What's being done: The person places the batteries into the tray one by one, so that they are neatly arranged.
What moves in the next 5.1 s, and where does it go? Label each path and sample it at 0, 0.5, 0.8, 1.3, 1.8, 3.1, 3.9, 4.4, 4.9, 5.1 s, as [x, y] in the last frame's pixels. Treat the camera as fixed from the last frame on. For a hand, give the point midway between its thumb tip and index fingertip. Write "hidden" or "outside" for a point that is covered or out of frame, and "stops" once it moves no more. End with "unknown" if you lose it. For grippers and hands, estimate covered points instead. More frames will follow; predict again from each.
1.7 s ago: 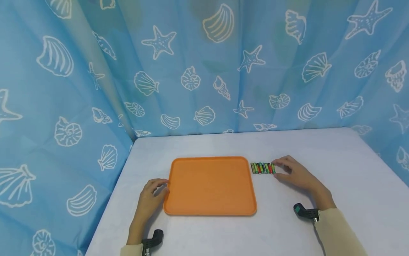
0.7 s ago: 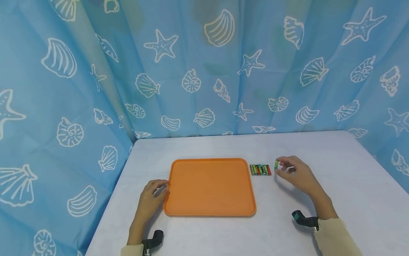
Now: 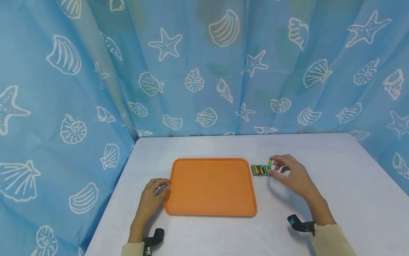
green battery: [270, 164] [260, 164] [257, 164] [251, 165] [244, 166] [225, 165] [212, 167] [202, 167] [190, 172] [186, 176]
right hand: [270, 164] [261, 165] [259, 164] [252, 166] [245, 166] [227, 165] [214, 167] [205, 167] [193, 172] [189, 176]

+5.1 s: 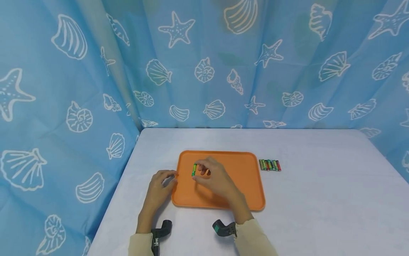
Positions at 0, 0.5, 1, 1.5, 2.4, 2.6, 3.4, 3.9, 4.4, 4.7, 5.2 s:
green battery: [194, 170] [185, 176] [179, 175] stops
right hand: [197, 170] [189, 175] [183, 174] [190, 171] [217, 166] [226, 165] [241, 164] [257, 160] [268, 160] [272, 160] [278, 163]

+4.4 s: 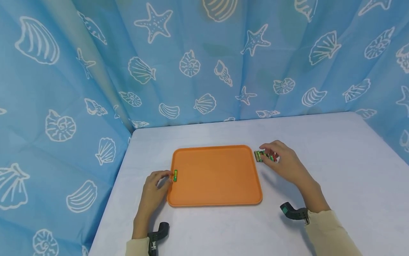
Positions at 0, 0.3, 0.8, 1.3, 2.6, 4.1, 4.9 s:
red and black battery: [274, 156] [274, 156] [274, 156] [275, 155] [270, 151] [235, 175] [222, 178]
right hand: [261, 153] [265, 152] [273, 154] [273, 155] [269, 152] [236, 175] [223, 178]

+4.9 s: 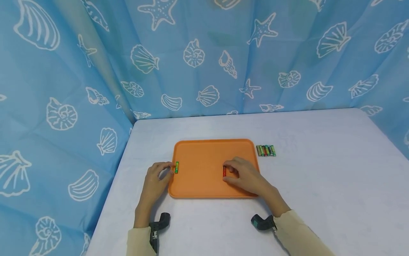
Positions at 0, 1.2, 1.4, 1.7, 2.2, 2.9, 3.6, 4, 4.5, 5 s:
red and black battery: [224, 171] [203, 173] [201, 172] [198, 172] [194, 172] [189, 172] [183, 171] [181, 169] stops
right hand: [226, 172] [206, 174] [204, 173] [201, 172] [197, 172] [192, 171] [186, 169] [183, 168] [184, 167] [194, 166]

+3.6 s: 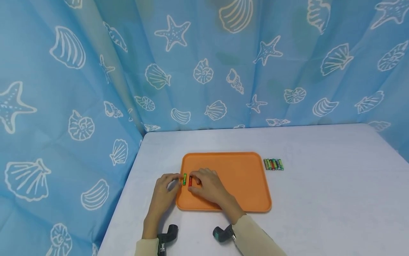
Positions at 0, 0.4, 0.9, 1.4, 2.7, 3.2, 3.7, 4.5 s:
right hand: [193, 180] [191, 178] [191, 178] [201, 177] [234, 170] [251, 166] [261, 161] [277, 160]

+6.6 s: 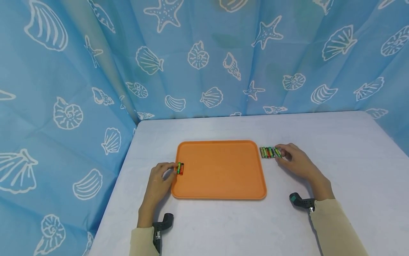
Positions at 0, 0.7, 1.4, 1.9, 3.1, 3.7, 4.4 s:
green and yellow battery: [279, 153] [279, 155] [281, 160] [284, 164] [285, 167] [266, 160] [238, 170]
right hand: [276, 153] [278, 153] [278, 160] [281, 163] [283, 165] [265, 157] [238, 165]

